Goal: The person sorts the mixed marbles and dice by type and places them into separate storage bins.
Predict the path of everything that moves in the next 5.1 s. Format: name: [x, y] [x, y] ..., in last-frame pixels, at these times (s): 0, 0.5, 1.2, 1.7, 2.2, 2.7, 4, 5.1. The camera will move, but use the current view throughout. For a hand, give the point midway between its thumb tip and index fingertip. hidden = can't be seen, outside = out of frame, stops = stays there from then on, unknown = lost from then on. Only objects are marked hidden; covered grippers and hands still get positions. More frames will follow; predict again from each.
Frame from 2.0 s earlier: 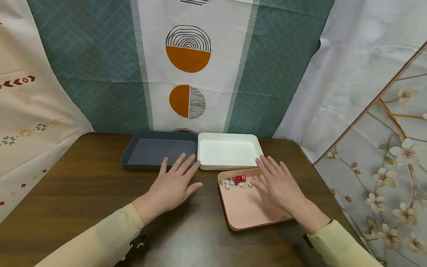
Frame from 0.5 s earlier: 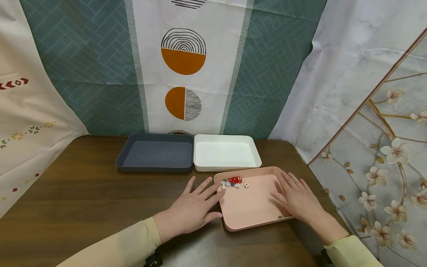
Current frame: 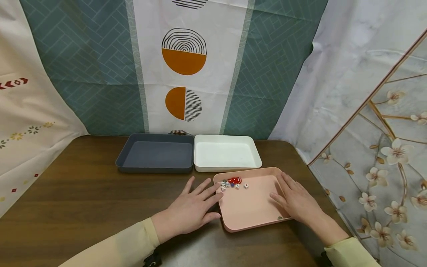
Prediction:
pink tray: [253, 199] [248, 199] [235, 200] [224, 200] [212, 199] [206, 198] [201, 201] [198, 201]
left hand: [219, 205] [213, 204] [196, 205] [184, 204] [172, 201] [167, 197] [154, 196] [149, 196]
right hand: [273, 185] [269, 186] [258, 189] [249, 190] [237, 190] [233, 189] [242, 193] [241, 193]

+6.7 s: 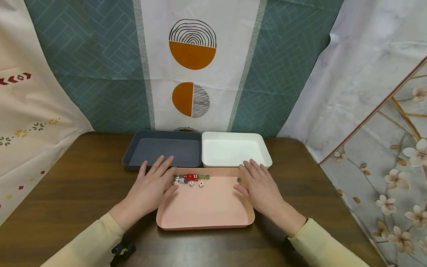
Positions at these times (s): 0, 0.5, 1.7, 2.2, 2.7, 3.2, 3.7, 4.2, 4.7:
small white die: [176, 183] [176, 183] [184, 185] [183, 187] [182, 188] [181, 188] [181, 180] [180, 169] [174, 155]
left hand: [174, 180] [174, 184] [174, 191] [175, 192] [174, 192] [173, 191] [173, 181] [171, 171] [166, 157]

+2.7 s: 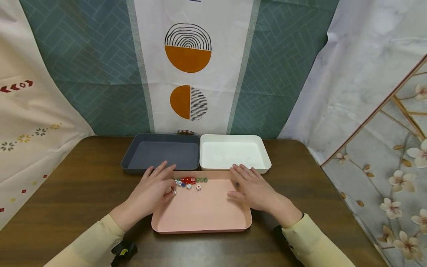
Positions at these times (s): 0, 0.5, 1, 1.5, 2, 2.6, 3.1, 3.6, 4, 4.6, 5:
small white die: [175, 191] [174, 191] [175, 183] [173, 171] [168, 158] [169, 154] [168, 154] stops
left hand: [171, 195] [170, 195] [169, 184] [167, 175] [163, 160] [165, 156] [164, 156] [162, 156] [162, 157] [162, 157] [165, 153]

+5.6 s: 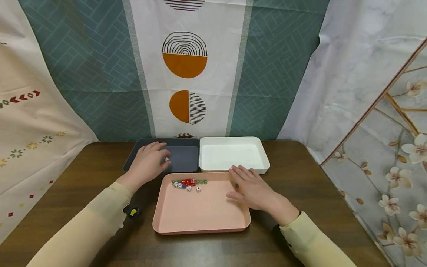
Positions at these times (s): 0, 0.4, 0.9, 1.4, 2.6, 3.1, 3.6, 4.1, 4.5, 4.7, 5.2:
small white die: [175, 185] [175, 185] [175, 185] [175, 185] [175, 185] [176, 184] [176, 184] [175, 184] [174, 182] [175, 181] [174, 175]
left hand: [167, 161] [168, 168] [172, 178] [172, 184] [172, 188] [172, 188] [172, 188] [172, 186] [172, 184] [171, 182] [170, 178]

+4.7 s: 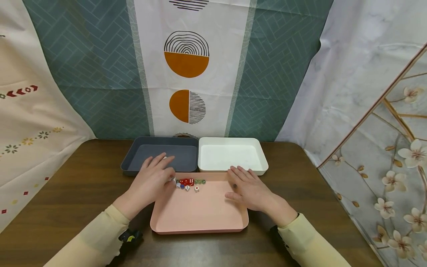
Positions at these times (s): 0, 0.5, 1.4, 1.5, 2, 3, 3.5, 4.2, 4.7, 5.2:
small white die: [173, 180] [173, 174] [171, 157] stops
left hand: [170, 182] [168, 177] [167, 159] [167, 159] [168, 158] [168, 158] [168, 158] [169, 154] [170, 158] [170, 162]

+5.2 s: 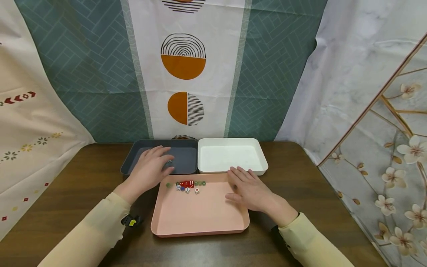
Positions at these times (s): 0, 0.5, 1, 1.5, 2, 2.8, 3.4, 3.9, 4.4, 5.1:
left hand: [170, 165] [170, 172] [172, 180] [174, 187] stops

